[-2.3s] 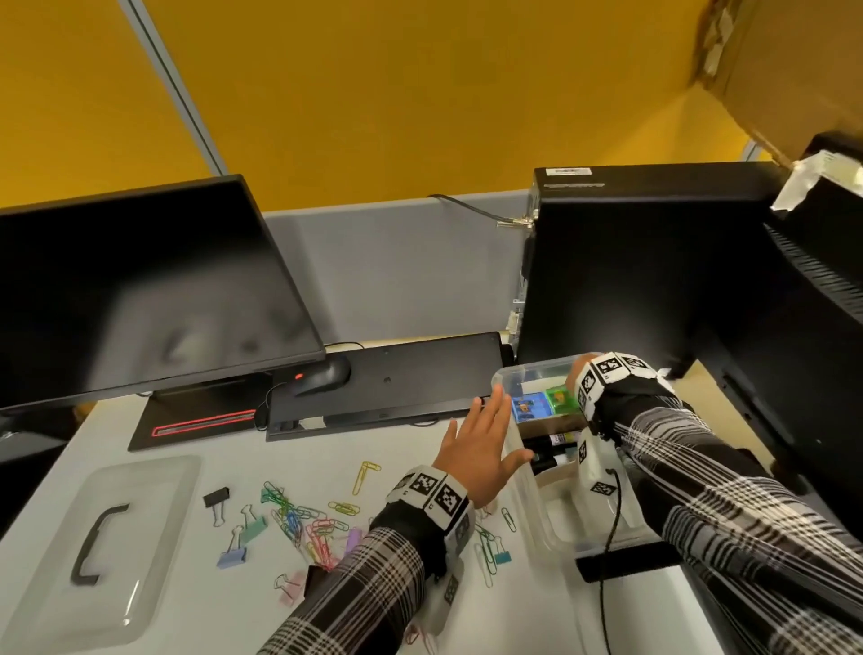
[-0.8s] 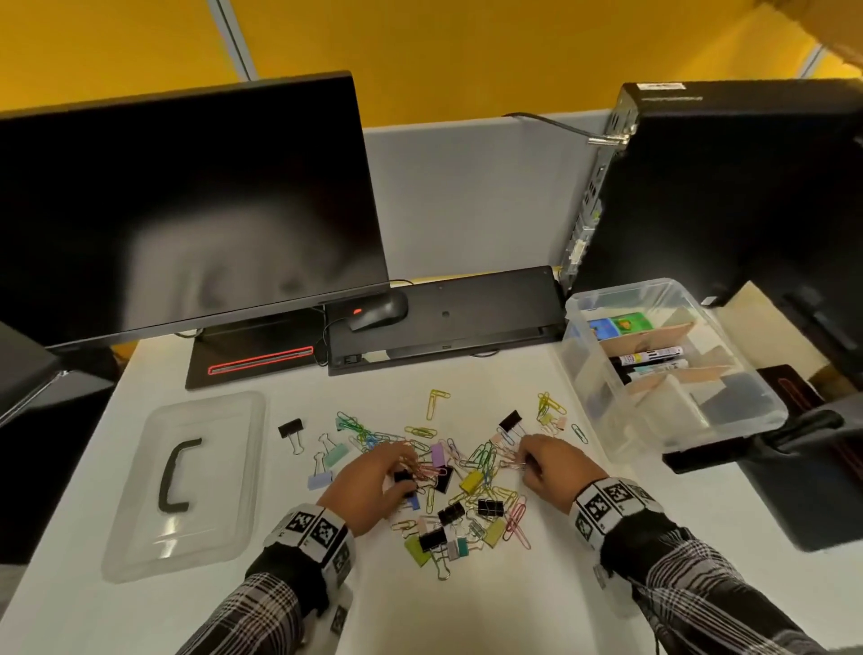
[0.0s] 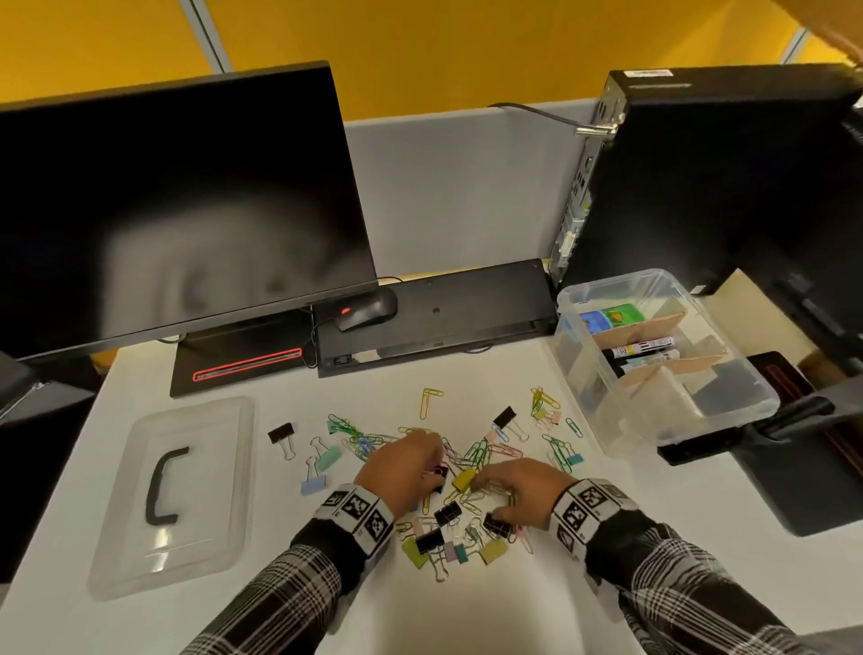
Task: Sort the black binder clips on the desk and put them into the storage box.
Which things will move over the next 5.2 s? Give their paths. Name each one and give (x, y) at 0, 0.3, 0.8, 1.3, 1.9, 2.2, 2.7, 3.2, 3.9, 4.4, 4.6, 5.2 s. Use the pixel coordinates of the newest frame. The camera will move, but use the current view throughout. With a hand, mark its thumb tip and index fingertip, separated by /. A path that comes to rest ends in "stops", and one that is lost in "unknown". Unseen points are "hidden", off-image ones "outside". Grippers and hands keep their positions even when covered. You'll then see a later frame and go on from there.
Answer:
purple binder clip: (431, 450) (431, 450) (431, 450) (431, 450) (431, 450) (431, 450) (431, 450) (431, 450) (431, 450) (434, 443) (433, 447) (414, 431)
black binder clip: (496, 525) (496, 538) (500, 545) (514, 506) (530, 460) (659, 374) hidden hidden hidden hidden hidden hidden
olive yellow binder clip: (494, 550) (494, 550) (494, 550) (479, 516) (486, 524) (487, 516) (489, 501) (676, 391) hidden hidden hidden hidden
black binder clip: (440, 477) (440, 478) (403, 487) stops
black binder clip: hidden hidden (419, 424) (407, 440) (433, 458) (446, 467) (469, 483) (656, 391) (660, 412) hidden hidden hidden
left hand: (444, 473)/(438, 458) (432, 484)/(444, 453) (424, 427)/(419, 420) (414, 445)/(414, 429) (475, 515)/(490, 483) (481, 517)/(506, 506) (504, 498)/(500, 466) (688, 407)/(680, 368) (621, 390)/(643, 379) (447, 444)/(443, 419) (441, 448)/(440, 427) (427, 436)/(432, 410)
right hand: (490, 509)/(471, 485) (497, 534)/(472, 504) (483, 582)/(473, 527) (484, 528)/(474, 501) (540, 451)/(516, 445) (683, 372)/(663, 355) (665, 360)/(656, 367) (722, 386)/(724, 361) (733, 383)/(723, 353) (518, 402)/(519, 392) (499, 415)/(501, 401) (510, 421)/(516, 424)

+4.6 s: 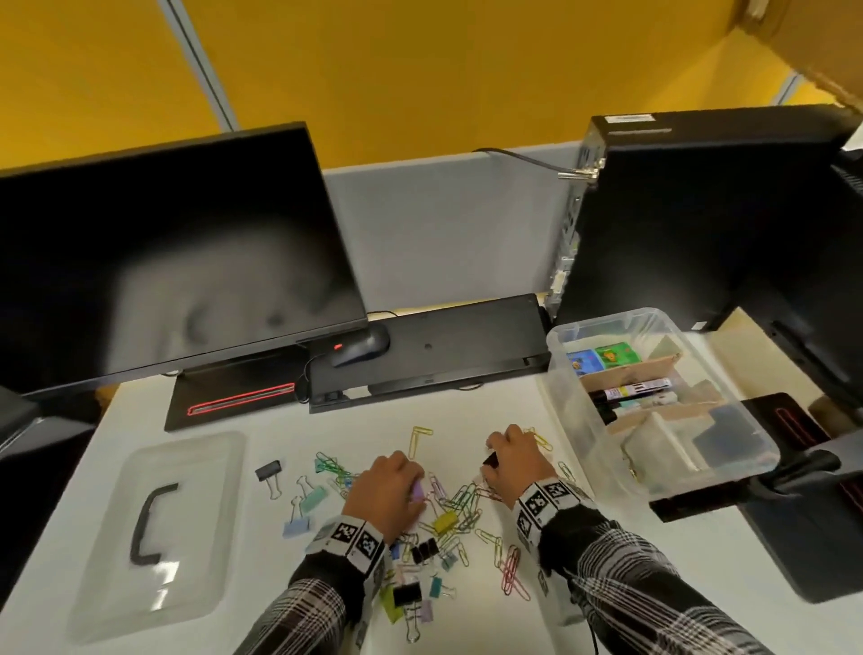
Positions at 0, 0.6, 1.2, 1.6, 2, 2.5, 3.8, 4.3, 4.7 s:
yellow binder clip: (445, 521) (445, 521) (445, 523) (444, 522) (429, 510) (411, 507) (477, 502) (658, 446) (634, 469)
purple binder clip: (417, 490) (395, 475) hidden hidden hidden hidden hidden hidden hidden
black binder clip: (491, 461) hidden hidden (518, 490) hidden hidden (638, 466) hidden hidden
left hand: (424, 492)/(425, 468) (408, 480)/(414, 454) (434, 523)/(460, 498) (443, 530)/(456, 499) (436, 520)/(438, 490) (422, 518)/(418, 489) (491, 514)/(488, 485) (659, 454)/(658, 422) (652, 437)/(666, 421)
right hand: (486, 457)/(490, 442) (496, 465)/(501, 469) (482, 471)/(486, 471) (504, 463)/(496, 472) (510, 471)/(500, 469) (534, 469)/(554, 435) (660, 411)/(642, 413) (710, 430)/(725, 397) (706, 430)/(726, 391)

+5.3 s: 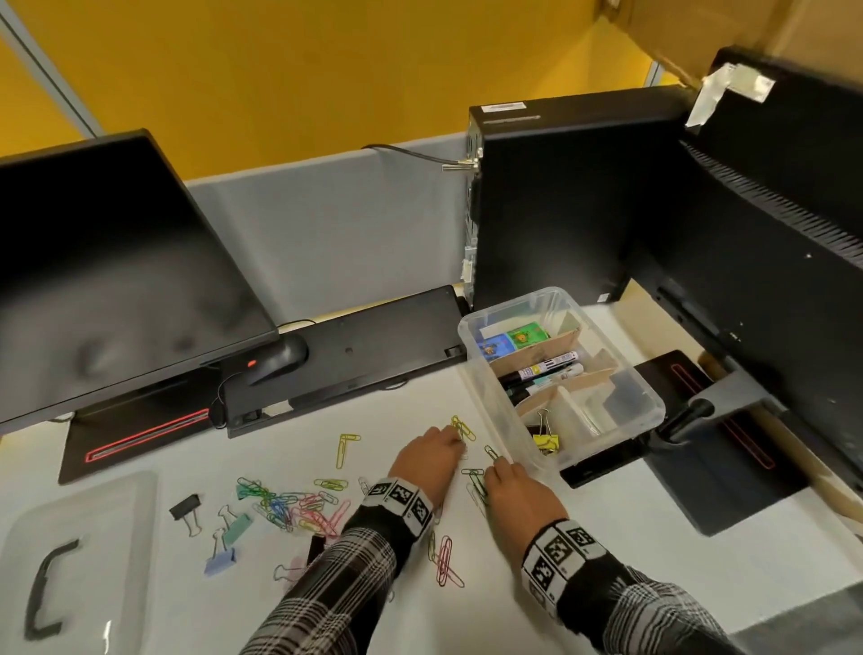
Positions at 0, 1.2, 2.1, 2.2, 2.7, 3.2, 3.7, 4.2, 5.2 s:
black binder clip: (359, 559) (359, 559) (364, 533) (365, 531) (388, 521) (561, 419) (546, 442) hidden hidden
pink binder clip: (295, 570) (295, 570) (295, 570) (295, 570) (295, 570) (295, 570) (295, 570) (286, 578) (267, 595)
left hand: (446, 464)/(463, 440) (321, 468)/(332, 463) (360, 526)/(362, 522) (360, 525)/(362, 525) (383, 518)/(386, 519) (555, 410)/(554, 408) (518, 426)/(550, 401) (322, 579)/(319, 538) (291, 598)/(303, 558)
right hand: (502, 497)/(487, 467) (398, 563)/(398, 557) (464, 388)/(467, 396) (520, 374)/(523, 382) (587, 400)/(579, 391) (606, 410)/(616, 377) (601, 409)/(620, 369) (378, 578)/(372, 557) (364, 585)/(353, 570)

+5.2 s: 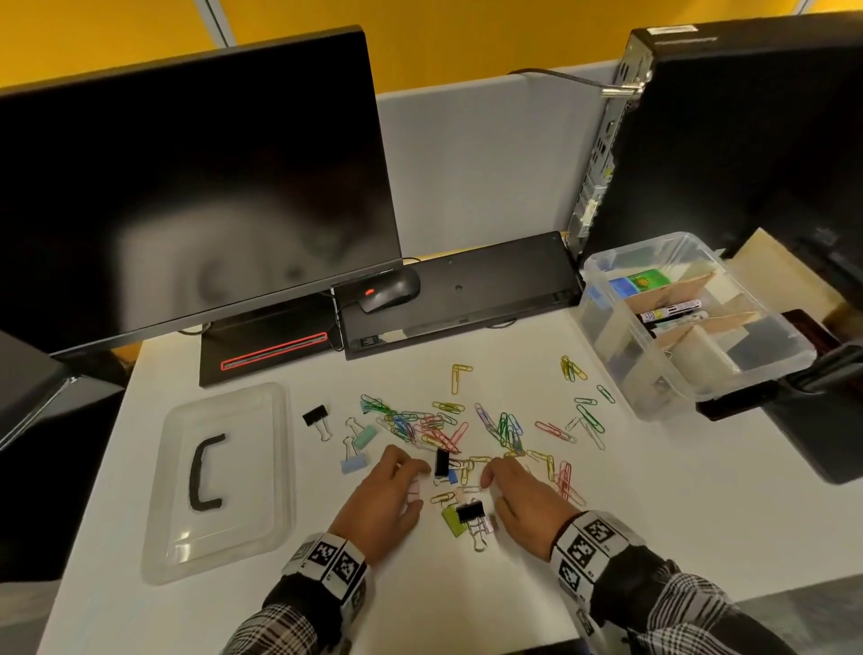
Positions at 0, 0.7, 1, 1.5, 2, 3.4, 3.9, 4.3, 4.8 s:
black binder clip: (471, 512) (497, 467) (607, 368) hidden hidden hidden hidden hidden hidden
lime green binder clip: (454, 520) (454, 520) (457, 494) (479, 459) (692, 349) (682, 377) hidden hidden hidden
black binder clip: (442, 462) (442, 462) (442, 462) (442, 462) (442, 462) (443, 458) (407, 457) (381, 466) hidden
small blue binder clip: (452, 475) (452, 475) (452, 475) (452, 475) (452, 475) (452, 475) (452, 475) (450, 462) (456, 455)
left hand: (425, 498)/(432, 466) (475, 518)/(454, 476) (472, 500)/(454, 475) (490, 474)/(480, 446) (694, 365)/(680, 332) (455, 463)/(452, 435) (419, 466)/(422, 431) (389, 468)/(398, 444) (370, 465)/(350, 445)
right hand: (495, 493)/(481, 481) (484, 473)/(493, 473) (596, 369)/(600, 365) (693, 336)/(681, 345) (750, 330)/(764, 305) (508, 492)/(501, 482) (503, 440)/(507, 438) (467, 472)/(460, 466) (452, 469)/(458, 455)

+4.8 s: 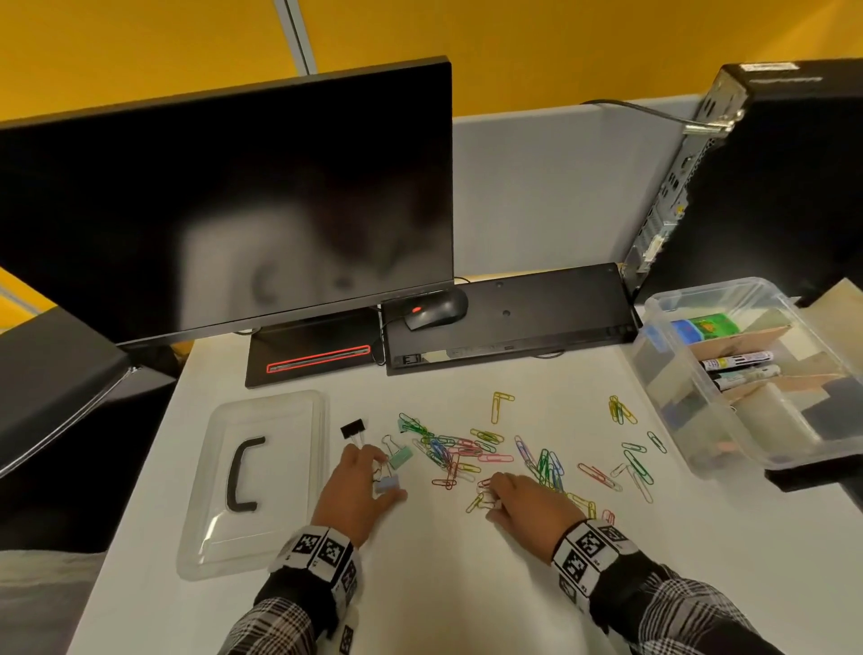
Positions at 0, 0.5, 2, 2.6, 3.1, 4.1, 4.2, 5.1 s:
light blue binder clip: (386, 483) (388, 491) (361, 440) hidden hidden hidden hidden hidden
mint green binder clip: (399, 456) (399, 456) (399, 456) hidden hidden (307, 426) (327, 427) hidden
small blue binder clip: (493, 488) (500, 481) (499, 481) (500, 483) (491, 431) hidden hidden hidden
left hand: (404, 487)/(386, 463) (399, 483)/(390, 483) (364, 424)/(378, 435) (393, 474)/(413, 445) (393, 484)/(404, 453) (323, 412)/(329, 415) (336, 412)/(330, 423) (373, 424)/(357, 424)
right hand: (488, 503)/(494, 488) (520, 470)/(515, 486) (536, 432)/(530, 468) (494, 486)/(501, 472) (483, 397)/(476, 425) (418, 422)/(428, 411) (421, 423)/(433, 407) (443, 414)/(453, 417)

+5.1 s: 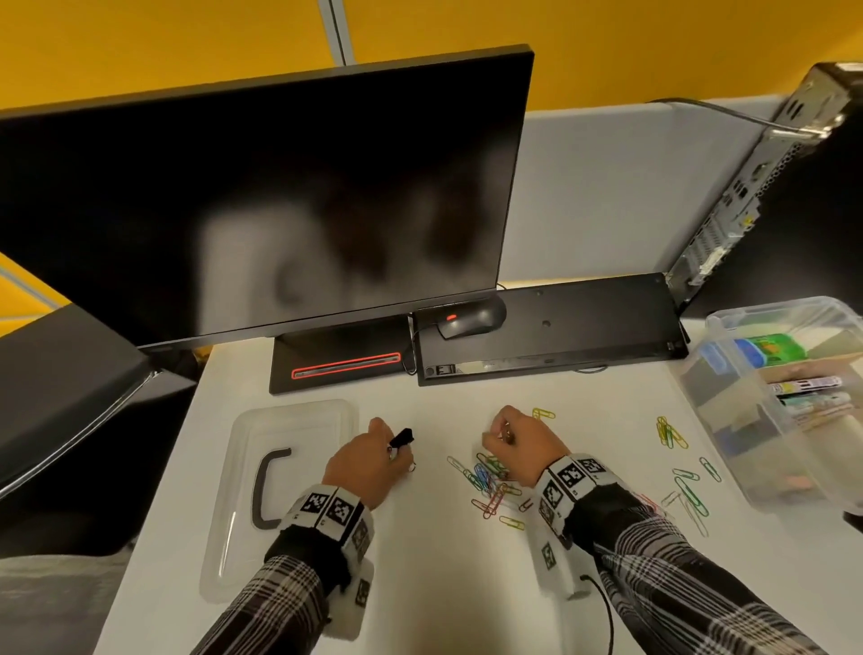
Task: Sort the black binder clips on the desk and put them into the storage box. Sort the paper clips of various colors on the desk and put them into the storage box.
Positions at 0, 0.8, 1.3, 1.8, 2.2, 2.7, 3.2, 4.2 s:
black binder clip: (402, 438) (595, 469) (637, 498) outside (858, 459) (851, 473) (844, 485) (844, 485)
mint green binder clip: hidden hidden (611, 511) hidden hidden hidden (800, 442) (800, 442)
bunch of colored paper clips: (496, 483) (496, 483) (496, 483) (496, 483) (496, 483) (496, 483) (536, 492) (549, 504)
left hand: (408, 441)/(391, 440) (605, 481)/(599, 478) (660, 512)/(645, 506) outside/(844, 405) outside (549, 445)/(546, 394) (498, 526)/(506, 459) (551, 508)/(563, 459)
right hand: (483, 433)/(493, 436) (834, 431)/(856, 427) outside outside outside (855, 433)/(822, 404) (660, 495)/(677, 464) (645, 584)/(630, 483)

